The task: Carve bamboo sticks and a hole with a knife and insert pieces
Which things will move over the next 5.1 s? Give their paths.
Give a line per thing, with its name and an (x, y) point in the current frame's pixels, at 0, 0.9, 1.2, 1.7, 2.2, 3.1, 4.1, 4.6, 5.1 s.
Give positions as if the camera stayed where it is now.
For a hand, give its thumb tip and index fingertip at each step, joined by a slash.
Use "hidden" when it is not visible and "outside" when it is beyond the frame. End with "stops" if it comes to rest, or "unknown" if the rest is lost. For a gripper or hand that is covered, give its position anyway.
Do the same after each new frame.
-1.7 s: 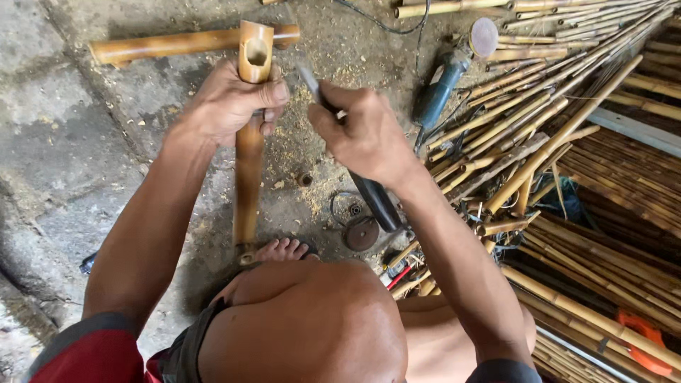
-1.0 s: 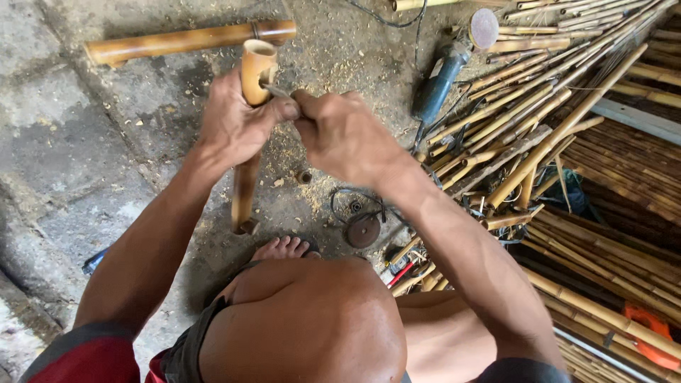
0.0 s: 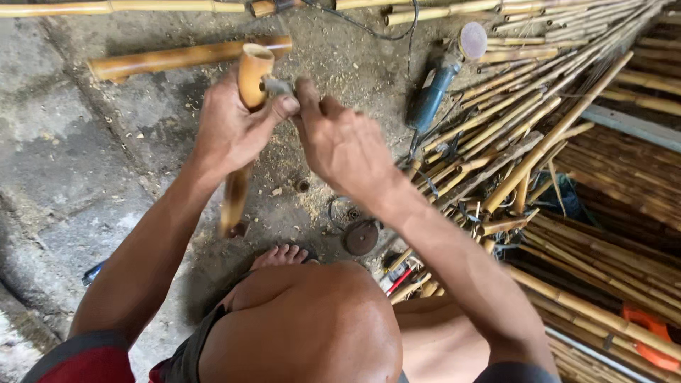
bamboo tube with carved side hole: (244, 144) (247, 108) (238, 99) (245, 115) (242, 143) (261, 141) (269, 96) (262, 98) (263, 94)
carving knife with dark handle: (335, 138) (347, 137) (349, 152) (341, 126) (363, 110) (384, 110) (383, 141) (341, 175) (345, 149)
left hand: (295, 99)/(284, 93) (304, 88)/(291, 44) (303, 84)/(281, 32) (304, 86)/(292, 61) (293, 96)/(284, 89) (278, 110)/(283, 102) (290, 98)/(294, 56) (294, 85)/(269, 79) (290, 81)/(279, 61)
right hand: (312, 111)/(304, 73) (311, 110)/(292, 93) (297, 111)/(277, 96) (310, 90)/(306, 69) (324, 76)/(320, 87) (293, 87)/(304, 57) (314, 107)/(320, 139) (286, 111)/(278, 140) (290, 108)/(286, 136)

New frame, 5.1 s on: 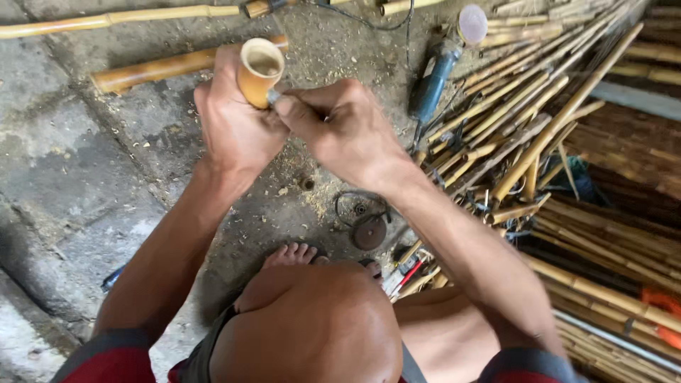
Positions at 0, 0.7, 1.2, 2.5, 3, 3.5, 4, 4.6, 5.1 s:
bamboo tube with carved side hole: (256, 96) (274, 91) (273, 105) (268, 156) (269, 173) (255, 154) (259, 118) (250, 107) (253, 106)
carving knife with dark handle: (340, 144) (387, 135) (403, 123) (365, 125) (394, 120) (384, 119) (348, 190) (356, 187) (365, 182)
left hand: (283, 80)/(269, 61) (301, 78)/(287, 67) (293, 98)/(301, 71) (303, 121)/(287, 119) (297, 128)/(302, 125) (291, 122)/(284, 118) (306, 146)/(280, 115) (300, 133)/(275, 81) (306, 141)/(272, 75)
right hand: (282, 107)/(281, 136) (303, 89)/(311, 92) (303, 94)/(320, 79) (317, 92)/(320, 120) (315, 95)/(329, 101) (321, 97)/(307, 95) (299, 129)/(293, 150) (296, 118)/(304, 145) (298, 125)/(298, 140)

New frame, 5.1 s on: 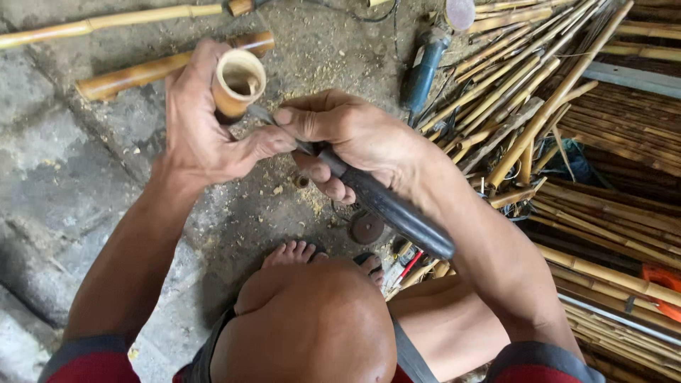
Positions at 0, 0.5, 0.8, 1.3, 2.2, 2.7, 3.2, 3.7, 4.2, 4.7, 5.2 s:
bamboo tube with carved side hole: (232, 106) (230, 98) (238, 115) (235, 91) (236, 113) (249, 99) (240, 106) (248, 103) (243, 117) (250, 119) (253, 122)
carving knife with dark handle: (349, 179) (331, 149) (316, 128) (340, 158) (335, 104) (331, 95) (337, 86) (341, 90) (336, 125) (334, 116) (380, 100)
left hand: (288, 139)/(251, 73) (276, 99)/(256, 65) (270, 92)/(265, 65) (286, 110)/(261, 73) (275, 72)/(254, 60) (291, 55)/(282, 53) (296, 24)/(274, 39) (310, 66)/(283, 63) (277, 74)/(265, 56) (283, 89)/(268, 88) (282, 100)/(284, 93)
right hand: (278, 124)/(279, 140) (278, 81)/(279, 100) (270, 69)/(266, 94) (269, 87)/(265, 108) (306, 56)/(295, 85) (298, 65)/(294, 34) (306, 51)/(304, 72) (317, 85)/(318, 88) (334, 112)/(321, 93) (308, 90)/(303, 96) (306, 90)/(305, 69)

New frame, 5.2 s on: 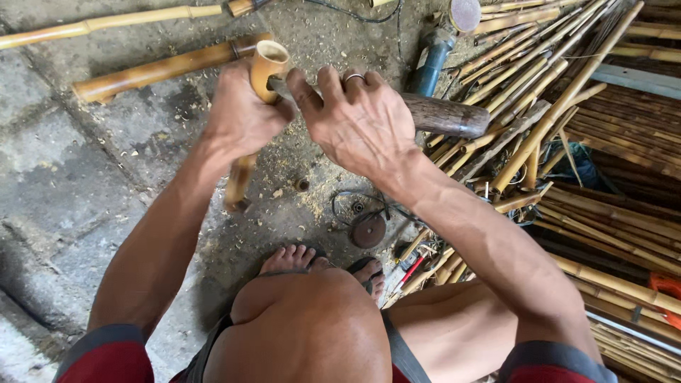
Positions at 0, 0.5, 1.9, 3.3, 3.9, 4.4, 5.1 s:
bamboo tube with carved side hole: (253, 128) (263, 101) (252, 142) (262, 141) (258, 147) (264, 148) (249, 95)
carving knife with dark handle: (383, 106) (336, 138) (365, 138) (361, 141) (366, 140) (396, 124) (360, 114)
left hand: (282, 105)/(284, 98) (285, 83)/(276, 71) (276, 99)/(287, 83) (282, 104)/(279, 97) (286, 110)/(281, 104) (288, 117)/(294, 106) (272, 54)/(267, 44)
right hand: (307, 97)/(306, 75) (313, 104)/(288, 92) (297, 106)/(294, 118) (317, 109)/(302, 105) (322, 109)/(306, 119) (336, 89)/(336, 109) (364, 113)/(355, 77)

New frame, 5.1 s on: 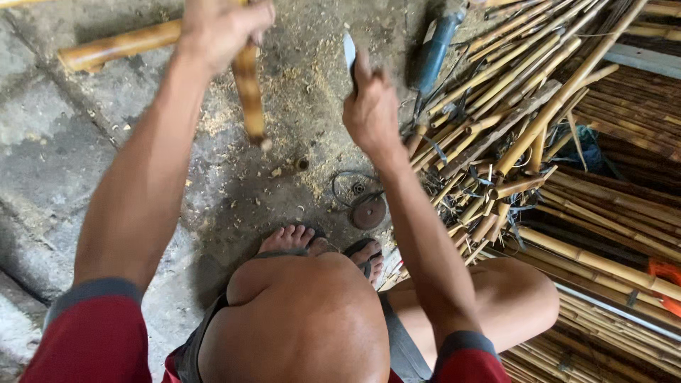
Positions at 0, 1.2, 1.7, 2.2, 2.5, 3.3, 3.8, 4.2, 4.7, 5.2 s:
bamboo tube with carved side hole: (245, 69) (269, 84) (272, 85) (276, 94) (278, 96) (284, 124) (284, 124) (283, 124) (284, 124) (280, 131)
carving knife with dark handle: (362, 90) hidden hidden hidden hidden (360, 162) stops
short bamboo plug piece: (302, 164) (325, 86) (313, 42) (288, 35) (294, 36) (307, 26) (307, 28) (306, 32) (325, 23) (314, 35)
left hand: (269, 24)/(263, 12) (297, 54)/(286, 40) (300, 66)/(295, 54) (313, 61)/(300, 65) (311, 60)/(301, 63) (303, 59)/(311, 63) (302, 62)/(308, 67) (301, 62)/(308, 71) (299, 62)/(308, 52) (288, 73)/(307, 59)
right hand: (366, 90)/(357, 51) (322, 95)/(329, 73) (320, 64)/(328, 26) (298, 55)/(308, 43) (299, 52)/(311, 43) (313, 6)/(330, 28) (304, 6)/(336, 38) (302, 11)/(334, 44) (298, 28)/(313, 37) (338, 16)/(321, 57)

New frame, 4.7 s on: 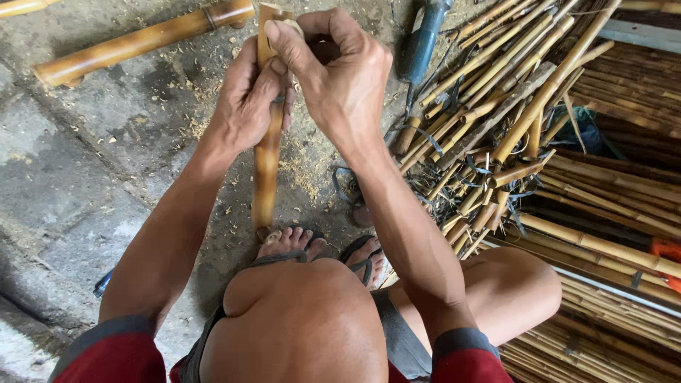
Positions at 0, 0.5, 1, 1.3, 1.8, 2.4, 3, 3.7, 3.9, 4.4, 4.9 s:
bamboo tube with carved side hole: (269, 128) (264, 136) (258, 139) (258, 141) (257, 142) (254, 148) (246, 130) (233, 166) (237, 163) stops
carving knife with dark handle: (353, 161) (353, 161) (353, 161) (353, 161) (353, 161) (353, 161) (353, 161) (353, 161) (353, 161) (366, 158) (312, 163)
short bamboo plug piece: (285, 32) (272, 39) (257, 39) (274, 48) (273, 54) (277, 56) (293, 94) (289, 128) (281, 127) hidden hidden
left hand: (280, 62)/(290, 50) (270, 74)/(290, 58) (263, 75)/(282, 64) (266, 80)/(283, 60) (271, 83)/(281, 73) (271, 82)/(283, 73) (249, 86)/(259, 79) (255, 120)/(244, 98) (270, 138)/(278, 110) (273, 128)/(278, 116) (274, 131)/(275, 115)
right hand: (274, 28)/(291, 35) (313, 14)/(301, 57) (343, 13)/(299, 43) (304, 64)/(289, 54) (277, 74)/(278, 21) (275, 71)/(279, 32) (290, 106)/(293, 94) (286, 127)/(282, 115) (283, 124)/(277, 123) (358, 142)/(355, 136) (293, 155)/(291, 158)

